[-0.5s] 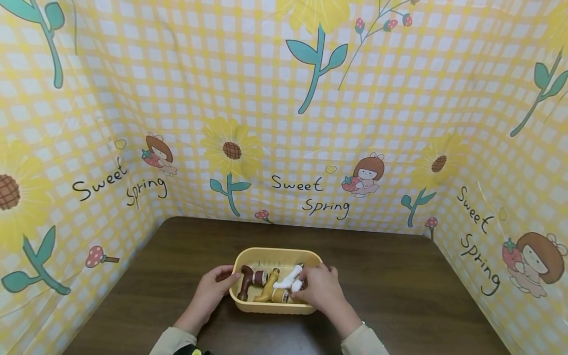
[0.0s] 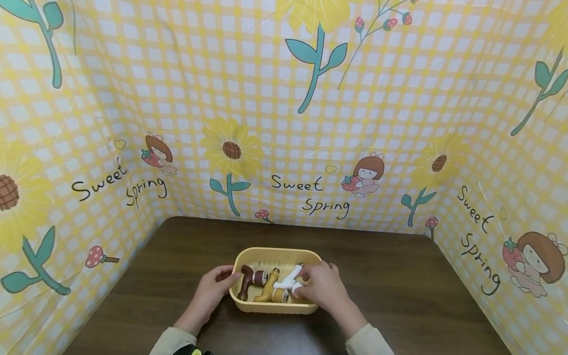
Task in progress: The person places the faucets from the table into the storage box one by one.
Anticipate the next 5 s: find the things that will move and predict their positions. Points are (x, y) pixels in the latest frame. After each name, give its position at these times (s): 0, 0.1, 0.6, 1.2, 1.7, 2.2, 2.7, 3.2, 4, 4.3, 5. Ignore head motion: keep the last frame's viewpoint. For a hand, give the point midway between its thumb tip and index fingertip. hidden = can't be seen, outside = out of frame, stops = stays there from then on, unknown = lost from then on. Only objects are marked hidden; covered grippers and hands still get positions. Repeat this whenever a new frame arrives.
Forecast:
right hand: (287, 284) (288, 283) (292, 281) (298, 278) (307, 276) (316, 278) (327, 281) (335, 286) (349, 294) (353, 298) (358, 307)

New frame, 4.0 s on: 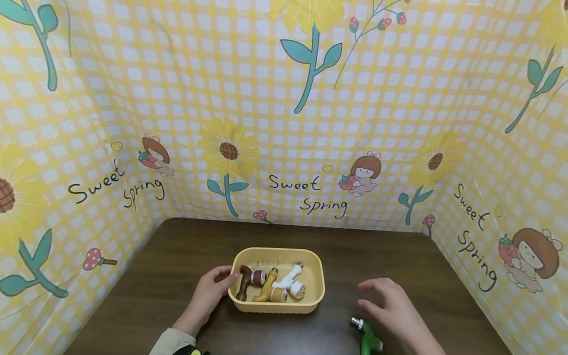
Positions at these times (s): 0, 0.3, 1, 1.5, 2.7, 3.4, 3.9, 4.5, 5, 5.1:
right hand: (347, 293) (352, 297) (356, 306) (358, 314) (359, 335) (359, 338) (360, 337) (361, 340) (359, 331) (359, 329)

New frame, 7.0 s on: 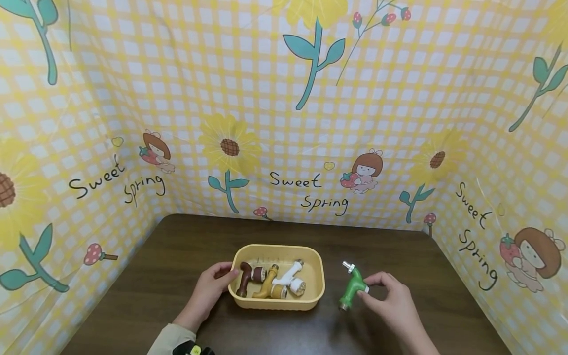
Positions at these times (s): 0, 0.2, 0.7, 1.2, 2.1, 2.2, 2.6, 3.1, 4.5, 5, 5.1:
green faucet: (356, 283) (350, 279) (342, 272) (335, 267) (323, 262) (322, 260) (315, 258) (306, 256) (293, 256) stops
right hand: (350, 286) (345, 282) (338, 276) (330, 270) (319, 263) (318, 262) (310, 259) (302, 256) (289, 255) stops

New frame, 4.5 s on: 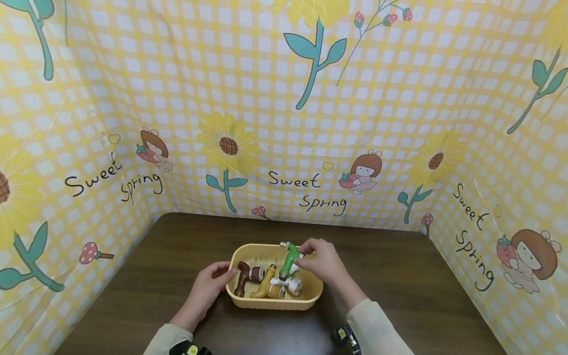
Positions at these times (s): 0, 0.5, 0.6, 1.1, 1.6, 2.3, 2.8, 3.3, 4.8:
green faucet: (291, 256) (288, 258) (288, 258) (286, 260) (284, 263) (282, 264) stops
right hand: (287, 255) (284, 256) (284, 256) (282, 259) (279, 262) (277, 263) stops

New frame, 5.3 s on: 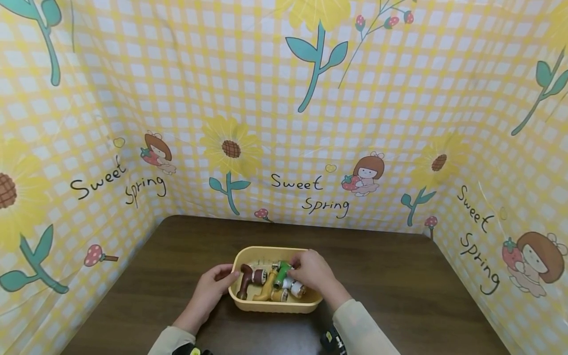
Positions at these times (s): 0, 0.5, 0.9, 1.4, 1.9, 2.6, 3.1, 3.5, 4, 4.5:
right hand: (279, 268) (280, 266) (281, 264) (283, 262) (290, 262) (309, 266) (319, 267) (325, 265) (330, 263) (333, 262)

